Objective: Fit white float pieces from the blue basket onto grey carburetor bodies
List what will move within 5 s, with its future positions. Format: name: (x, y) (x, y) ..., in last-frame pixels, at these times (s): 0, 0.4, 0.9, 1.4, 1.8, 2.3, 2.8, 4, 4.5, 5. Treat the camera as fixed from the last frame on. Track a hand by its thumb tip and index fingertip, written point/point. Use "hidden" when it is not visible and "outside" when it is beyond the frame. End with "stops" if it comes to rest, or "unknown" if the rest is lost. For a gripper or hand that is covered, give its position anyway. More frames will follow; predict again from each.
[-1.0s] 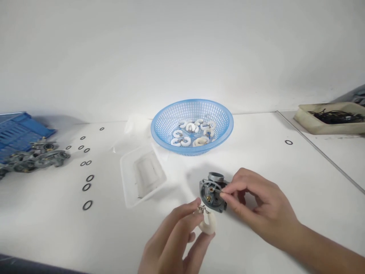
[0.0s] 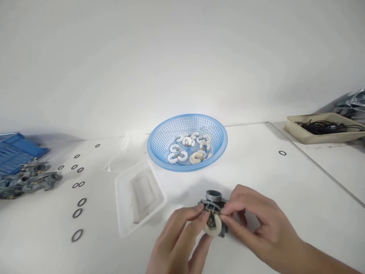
left hand: (199, 233)/(209, 218) (202, 232)/(211, 213) (200, 237)/(212, 229) (197, 234)/(216, 231) (202, 227)/(215, 224) (209, 229)/(212, 216) (208, 231)/(215, 219) (208, 229)/(211, 211) (207, 227)/(212, 213) (206, 228)/(213, 214)

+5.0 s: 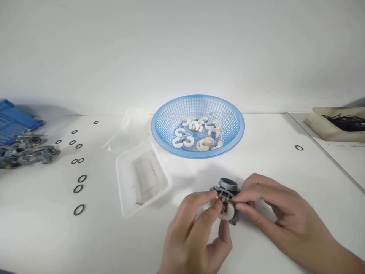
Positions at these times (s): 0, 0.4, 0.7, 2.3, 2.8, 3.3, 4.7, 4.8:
thin metal hinge pin: (232, 201) (230, 200) (229, 199) (224, 200) (224, 200) (224, 201) hidden hidden
left hand: (212, 217)/(223, 205) (212, 222)/(222, 201) (218, 222)/(224, 196) (215, 224)/(221, 196) (216, 225)/(220, 198) (214, 225)/(217, 198) (218, 226)/(219, 200) (218, 225)/(219, 200)
right hand: (237, 202)/(236, 207) (233, 201)/(234, 209) (233, 200)/(233, 209) (229, 196)/(233, 201) unknown

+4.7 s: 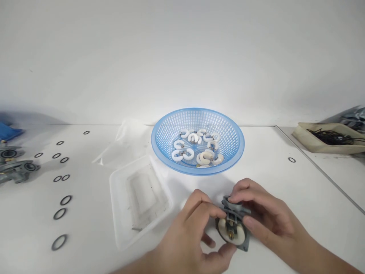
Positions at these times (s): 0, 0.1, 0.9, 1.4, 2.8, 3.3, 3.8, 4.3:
right hand: (244, 214)/(234, 203) (241, 215)/(232, 203) (240, 216)/(232, 204) (241, 218)/(233, 202) (250, 260)/(235, 201) (245, 251)/(233, 203) (245, 251)/(232, 203) (243, 222)/(233, 203)

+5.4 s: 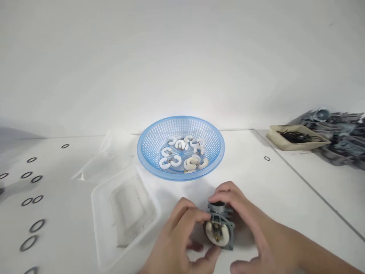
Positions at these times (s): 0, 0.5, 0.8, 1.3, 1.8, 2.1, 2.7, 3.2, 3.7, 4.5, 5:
right hand: (234, 269)/(212, 201) (227, 253)/(212, 203) (226, 233)/(211, 206) (226, 229)/(210, 208) (223, 226)/(210, 208) (232, 238)/(213, 207) (224, 247)/(211, 205) (224, 246)/(211, 204) (226, 254)/(211, 204) (224, 225)/(211, 206) (221, 225)/(210, 206)

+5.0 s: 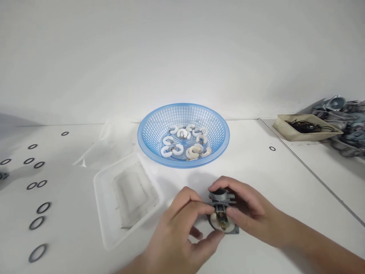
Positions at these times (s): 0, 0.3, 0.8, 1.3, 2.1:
right hand: (224, 211)/(212, 192) (222, 208)/(212, 191) (226, 213)/(215, 194) (229, 213)/(213, 193) (233, 246)/(215, 191)

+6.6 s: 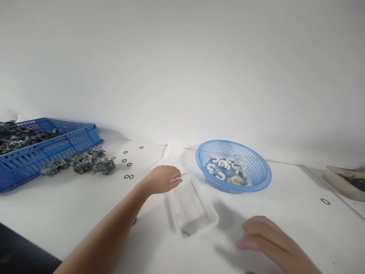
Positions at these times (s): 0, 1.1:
translucent plastic tray: (191, 204) (195, 192)
left hand: (181, 182)/(176, 181) (184, 172)/(185, 174)
right hand: (230, 269)/(227, 248) (192, 225)/(184, 213)

